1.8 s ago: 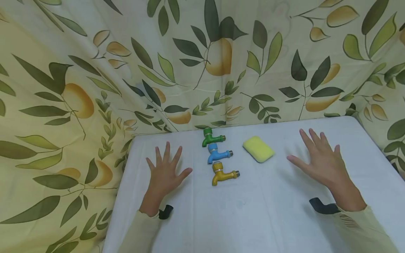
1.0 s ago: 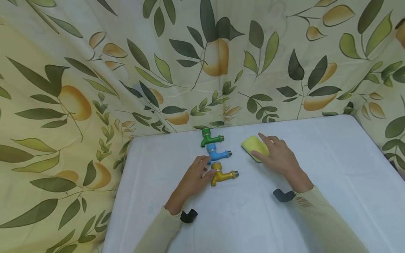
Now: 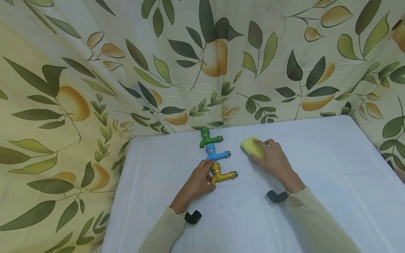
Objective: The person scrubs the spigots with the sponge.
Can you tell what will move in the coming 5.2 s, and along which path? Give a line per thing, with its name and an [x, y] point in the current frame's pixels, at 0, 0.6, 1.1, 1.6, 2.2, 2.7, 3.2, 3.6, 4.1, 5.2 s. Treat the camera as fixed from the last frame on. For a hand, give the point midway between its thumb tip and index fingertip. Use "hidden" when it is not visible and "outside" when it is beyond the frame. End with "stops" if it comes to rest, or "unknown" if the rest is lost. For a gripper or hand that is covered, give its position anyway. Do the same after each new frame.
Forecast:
yellow spigot: [220, 176] [223, 173] [226, 168] [229, 169] [224, 167] [226, 169] [228, 172] [228, 172] [226, 177] [229, 175]
yellow sponge: [252, 148] [253, 152] [246, 155] [242, 157] [240, 165] [241, 160] [238, 159] [237, 158] [237, 165] [240, 160]
left hand: [222, 173] [226, 171] [231, 167] [235, 166] [234, 165] [234, 164] [237, 165] [236, 165] [235, 165] [237, 169]
right hand: [260, 148] [259, 149] [251, 157] [248, 160] [245, 165] [245, 164] [244, 163] [244, 162] [245, 166] [247, 165]

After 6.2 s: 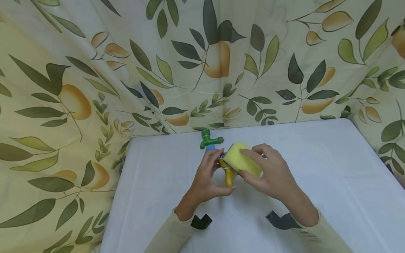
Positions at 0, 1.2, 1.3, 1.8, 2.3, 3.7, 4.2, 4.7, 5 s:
yellow spigot: [229, 172] [223, 166] [226, 172] [219, 166] [218, 169] [224, 174] [224, 173] stops
yellow sponge: [242, 160] [241, 173] [243, 166] [237, 167] [238, 170] [238, 162] [239, 166] [238, 159] [241, 158]
right hand: [249, 164] [247, 173] [248, 169] [244, 170] [245, 171] [246, 164] [248, 164] [245, 162] [249, 160]

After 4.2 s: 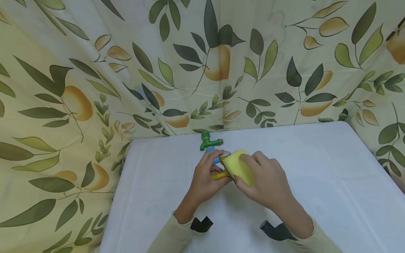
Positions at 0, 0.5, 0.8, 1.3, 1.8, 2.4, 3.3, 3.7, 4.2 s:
yellow spigot: [224, 174] [225, 173] [226, 171] [226, 180] [227, 172] [224, 156] [224, 173] [225, 172] [226, 180]
yellow sponge: [239, 167] [238, 160] [240, 159] [240, 165] [242, 160] [233, 177] [242, 168] [242, 164] [240, 167]
left hand: [236, 165] [235, 164] [236, 164] [229, 171] [227, 167] [227, 164] [227, 167] [226, 167] [229, 169]
right hand: [248, 165] [245, 163] [248, 161] [247, 164] [247, 162] [240, 175] [246, 170] stops

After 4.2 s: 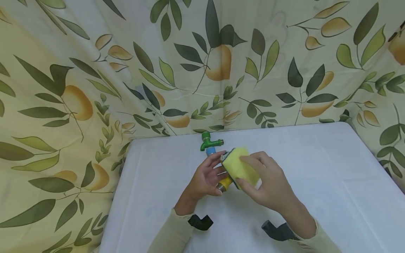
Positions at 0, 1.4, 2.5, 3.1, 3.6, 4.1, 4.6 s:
yellow spigot: [227, 181] [228, 178] [231, 176] [229, 178] [230, 176] [219, 172] [224, 165]
yellow sponge: [240, 167] [244, 166] [250, 161] [243, 164] [244, 162] [239, 167] [246, 160]
left hand: [230, 170] [239, 178] [240, 178] [242, 178] [236, 165] [236, 165] [231, 163]
right hand: [248, 170] [252, 166] [254, 163] [249, 166] [248, 161] [246, 165] [252, 161]

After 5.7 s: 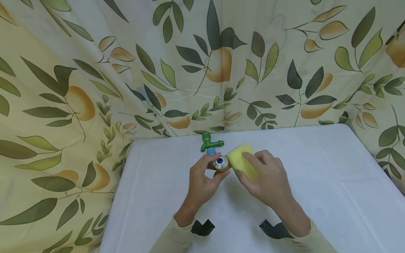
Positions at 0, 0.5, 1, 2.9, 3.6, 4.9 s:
yellow spigot: [221, 164] [229, 166] [231, 174] [223, 163] [223, 162] [226, 172]
yellow sponge: [242, 162] [247, 155] [241, 155] [244, 151] [239, 166] [239, 163]
left hand: [232, 163] [235, 168] [242, 175] [223, 156] [225, 156] [231, 163]
right hand: [252, 161] [250, 156] [246, 155] [247, 160] [245, 171] [244, 168]

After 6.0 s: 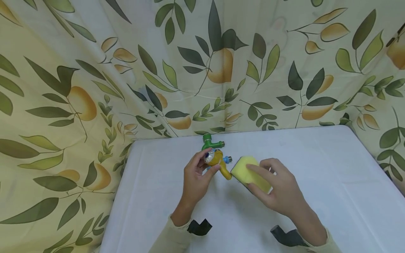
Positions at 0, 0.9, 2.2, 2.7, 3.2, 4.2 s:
yellow spigot: [219, 161] [223, 179] stops
yellow sponge: [250, 174] [263, 171] [262, 170] [263, 169] [262, 168] [256, 166]
blue spigot: [221, 160] [221, 160] [221, 160] [221, 160] [219, 157] [214, 151]
left hand: [224, 157] [228, 166] [224, 166] [218, 157] [219, 157] [212, 160]
right hand: [254, 177] [269, 173] [268, 171] [268, 169] [267, 168] [261, 166]

